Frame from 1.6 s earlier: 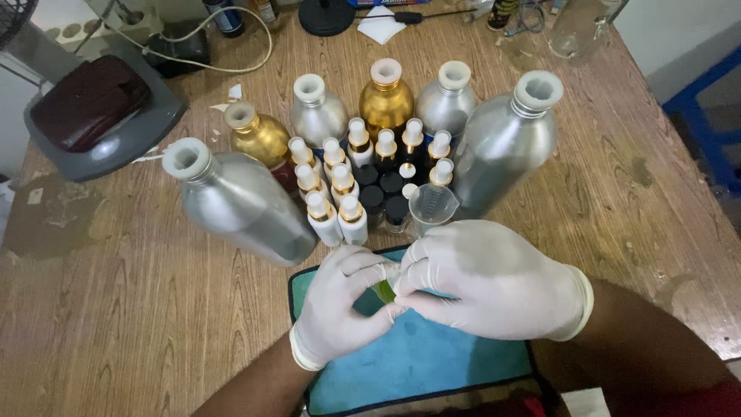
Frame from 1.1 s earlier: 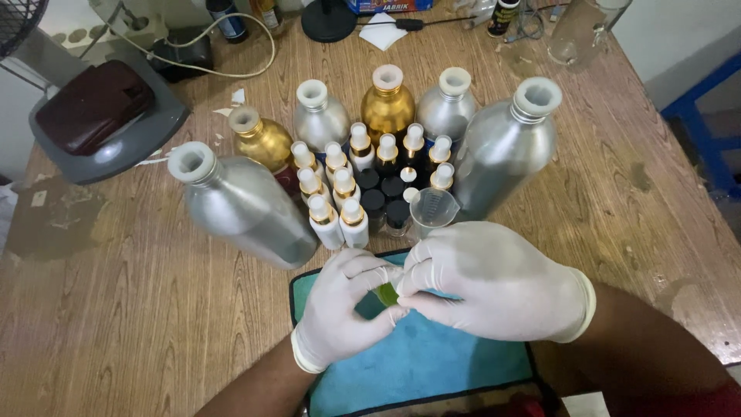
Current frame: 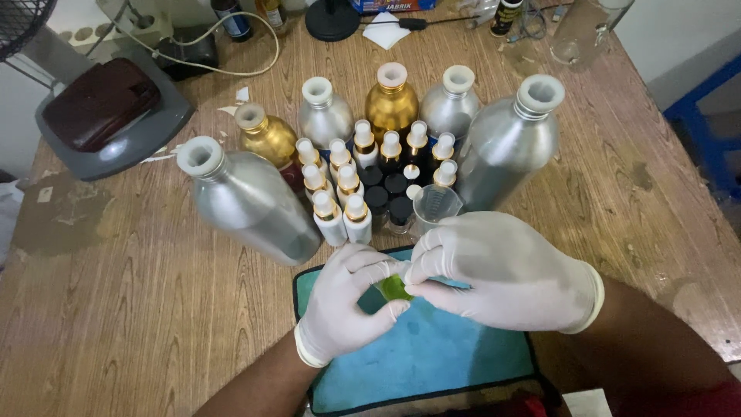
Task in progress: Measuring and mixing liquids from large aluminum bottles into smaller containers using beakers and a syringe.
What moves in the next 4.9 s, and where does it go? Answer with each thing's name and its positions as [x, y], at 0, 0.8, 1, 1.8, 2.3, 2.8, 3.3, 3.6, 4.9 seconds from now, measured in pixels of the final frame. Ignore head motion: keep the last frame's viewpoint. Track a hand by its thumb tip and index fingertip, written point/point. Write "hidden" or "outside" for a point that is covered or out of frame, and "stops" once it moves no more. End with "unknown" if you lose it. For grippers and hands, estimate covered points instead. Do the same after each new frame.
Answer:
right hand: [419, 294]/[421, 290] [418, 296]/[420, 290] [415, 295]/[420, 288] [413, 296]/[416, 287] [406, 301]/[410, 291] [405, 305]/[394, 285] [406, 301]/[405, 290] [408, 302]/[413, 293] [409, 304]/[418, 295]

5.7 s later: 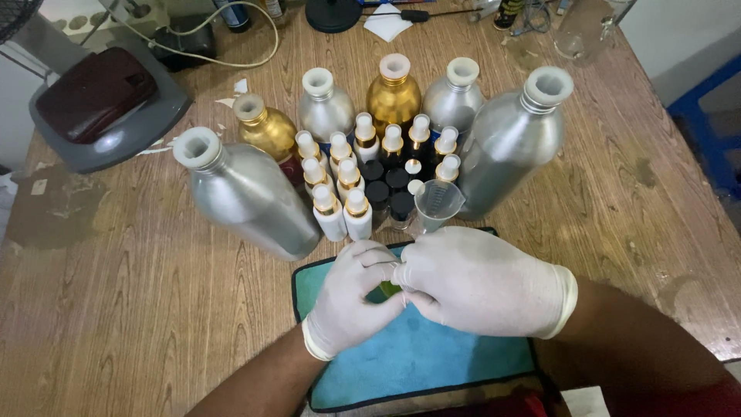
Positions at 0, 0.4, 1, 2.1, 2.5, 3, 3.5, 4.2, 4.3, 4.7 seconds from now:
left hand: [407, 298]/[402, 273] [408, 297]/[402, 274] [408, 299]/[403, 275] [415, 317]/[399, 267] [412, 307]/[395, 267] stops

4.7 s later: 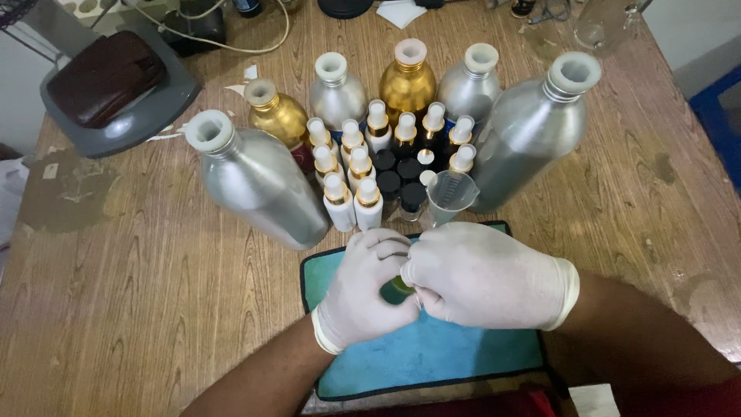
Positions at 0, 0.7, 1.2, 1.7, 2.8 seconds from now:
right hand: [426, 295]/[438, 292] [424, 296]/[436, 287] [427, 297]/[436, 287] [430, 293]/[429, 285] [435, 291]/[426, 283]

